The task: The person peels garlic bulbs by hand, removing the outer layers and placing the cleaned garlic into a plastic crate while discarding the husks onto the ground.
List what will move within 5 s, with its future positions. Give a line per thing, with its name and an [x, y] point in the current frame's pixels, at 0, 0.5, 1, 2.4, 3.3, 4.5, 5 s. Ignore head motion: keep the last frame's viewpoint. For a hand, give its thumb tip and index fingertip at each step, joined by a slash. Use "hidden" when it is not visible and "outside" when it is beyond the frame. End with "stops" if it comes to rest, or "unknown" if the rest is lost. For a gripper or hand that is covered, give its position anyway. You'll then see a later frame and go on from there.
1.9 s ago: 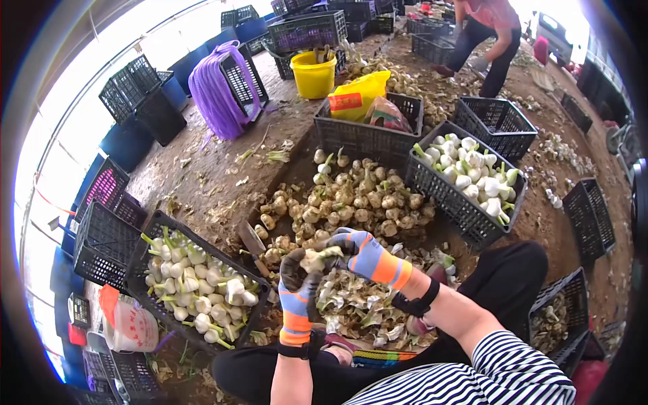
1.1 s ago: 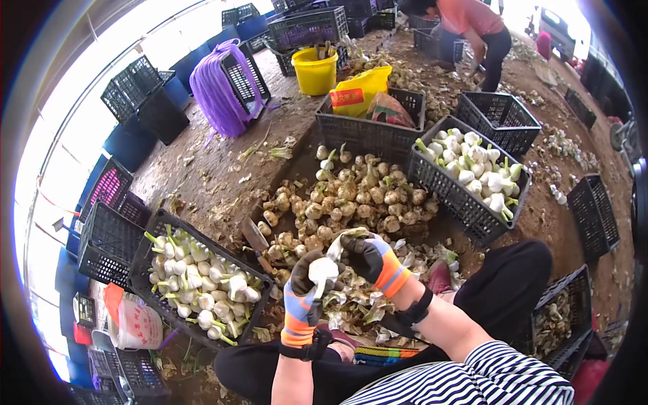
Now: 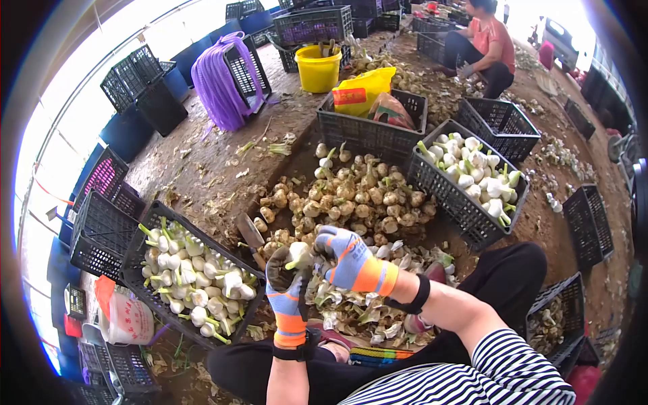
garlic bulb: [300, 254] [274, 262] hidden hidden hidden hidden hidden
garlic bulb: hidden hidden hidden [313, 258] [307, 267] [278, 268] [398, 197]
left hand: [303, 268]/[284, 250] [254, 268]/[256, 258] [187, 274]/[190, 262] [302, 263]/[294, 241] [323, 285]/[290, 240] [252, 272]/[259, 250] [272, 252]/[274, 239]
right hand: [319, 264]/[318, 251] [329, 251]/[331, 242] [277, 275]/[274, 264] [330, 257]/[325, 243] [351, 245]/[351, 226] [345, 258]/[345, 242] [418, 184]/[400, 180]

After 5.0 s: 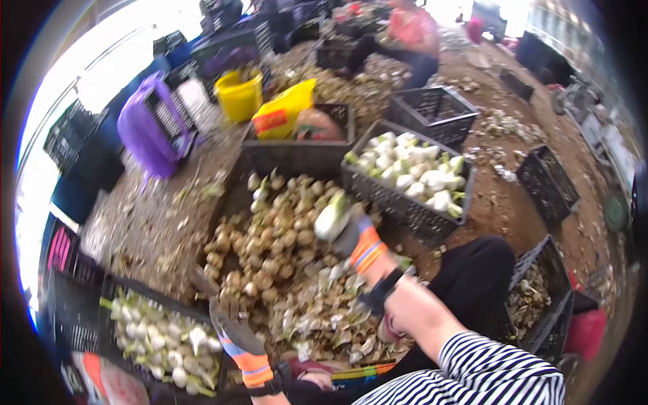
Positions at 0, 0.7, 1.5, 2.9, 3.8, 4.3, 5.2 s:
garlic bulb: hidden [272, 266] [266, 292] [262, 299] [268, 303] [256, 306] [276, 310]
left hand: [216, 314]/[217, 297] [212, 314]/[207, 310] [286, 304]/[250, 290] [286, 314]/[245, 295] [283, 331]/[245, 297] [245, 313]/[244, 297] [285, 318]/[265, 298]
right hand: [349, 204]/[330, 204] [272, 286]/[260, 276] [264, 295]/[262, 280] [266, 307]/[259, 289] [296, 304]/[278, 294] [278, 308]/[272, 295] [291, 301]/[283, 294]

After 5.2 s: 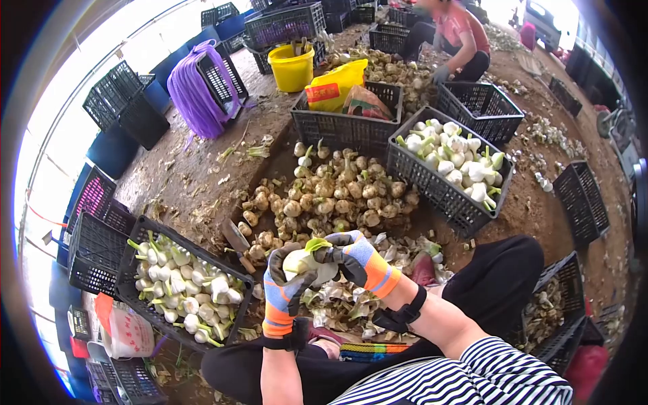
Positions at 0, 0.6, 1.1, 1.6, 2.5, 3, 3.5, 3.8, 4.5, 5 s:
garlic bulb: [304, 265] [316, 271] [318, 266] [333, 253] [346, 256] [373, 190] [330, 237] [327, 244] [334, 242] [337, 247]
left hand: [312, 269]/[296, 247] [319, 291]/[310, 258] [333, 279]/[308, 243] [323, 263]/[316, 252] [309, 254]/[306, 250] [311, 248]/[301, 233] [314, 253]/[309, 246] [310, 255]/[303, 246] [315, 252]/[311, 242] [318, 256]/[314, 248]
right hand: [321, 252]/[314, 245] [328, 242]/[325, 239] [358, 233]/[364, 216] [342, 248]/[330, 235] [357, 261]/[340, 234] [390, 181]/[366, 187] [325, 253]/[327, 218] [327, 262]/[324, 222] [335, 254]/[329, 228] [333, 267]/[330, 239]

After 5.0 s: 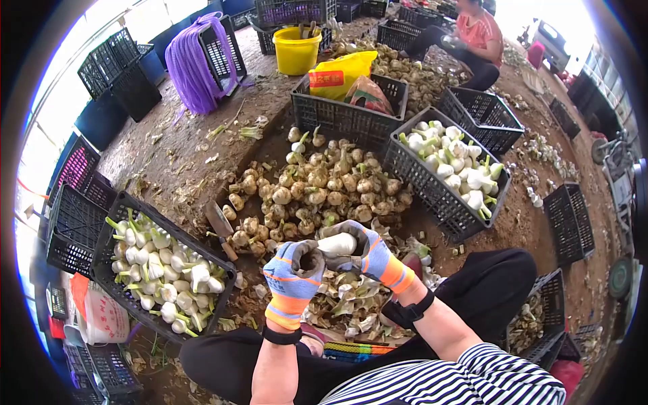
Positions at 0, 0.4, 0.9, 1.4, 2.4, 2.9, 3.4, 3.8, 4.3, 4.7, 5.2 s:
garlic bulb: [338, 245] [348, 243] [343, 248] [420, 148] hidden hidden hidden hidden hidden hidden hidden
garlic bulb: hidden hidden hidden hidden [264, 238] [285, 246] [296, 247] [293, 256] [294, 268] stops
left hand: [316, 253]/[313, 244] [294, 242]/[293, 238] [316, 250]/[311, 245] [276, 271]/[271, 262] [269, 247]/[248, 228] [304, 262]/[268, 239] [286, 254]/[283, 234] [298, 260]/[286, 240] [319, 282]/[283, 237] [314, 277]/[283, 237] [314, 279]/[291, 239]
right hand: [333, 266]/[330, 235] [370, 251]/[342, 225] [341, 268]/[332, 236] [416, 148]/[411, 149] [282, 231]/[275, 232] [293, 246]/[287, 232] [315, 254]/[309, 237] [316, 252]/[310, 241] [323, 254]/[318, 232] [313, 257]/[307, 242] [318, 270]/[310, 252]

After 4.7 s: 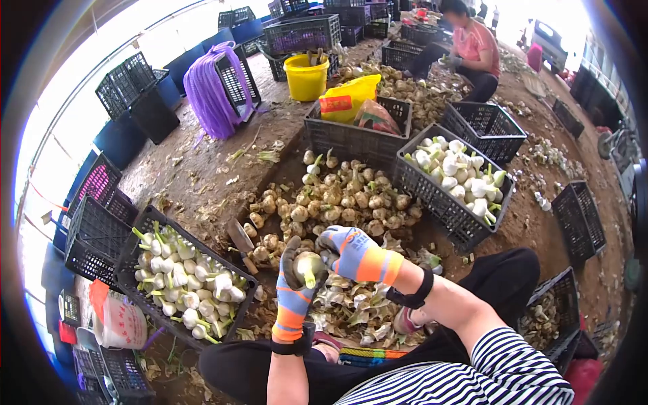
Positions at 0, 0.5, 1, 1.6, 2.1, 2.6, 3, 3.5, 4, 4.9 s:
garlic bulb: [309, 267] [311, 272] [312, 263] [297, 258] [303, 260] [300, 256] [297, 256] [299, 253] [306, 249] [397, 184]
left hand: [328, 276]/[301, 241] [329, 278]/[308, 244] [324, 272]/[304, 243] [291, 259]/[285, 245] [306, 263]/[293, 258] [302, 260]/[291, 255] [291, 260]/[284, 256] [282, 259]/[279, 252] [294, 254]/[288, 246] [282, 250]/[281, 240]
right hand: [328, 259]/[322, 246] [332, 270]/[325, 255] [326, 251]/[326, 240] [329, 246]/[328, 235] [320, 264]/[318, 249] [318, 262]/[318, 251] [318, 260]/[320, 246] [317, 254]/[319, 249] [319, 254]/[326, 250] [414, 178]/[401, 175]

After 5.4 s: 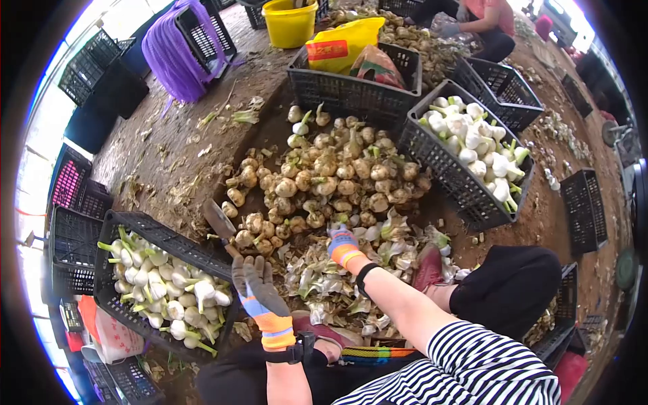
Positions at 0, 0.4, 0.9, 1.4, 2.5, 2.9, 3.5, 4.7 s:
garlic bulb: [338, 224] [297, 251] [310, 272] [312, 279] [317, 302] [304, 280] [177, 286] hidden
left hand: [249, 268]/[239, 257] [303, 267]/[282, 239] [325, 285]/[292, 262] [309, 292]/[296, 259] [345, 307]/[309, 261] [310, 290]/[288, 263] [172, 303]/[180, 271] [311, 298]/[270, 270]
right hand: [334, 241]/[332, 231] [318, 242]/[309, 220] [319, 275]/[311, 252] [336, 284]/[329, 264] [346, 301]/[336, 282] [330, 292]/[329, 279] [367, 246]/[367, 238] [323, 283]/[315, 267]

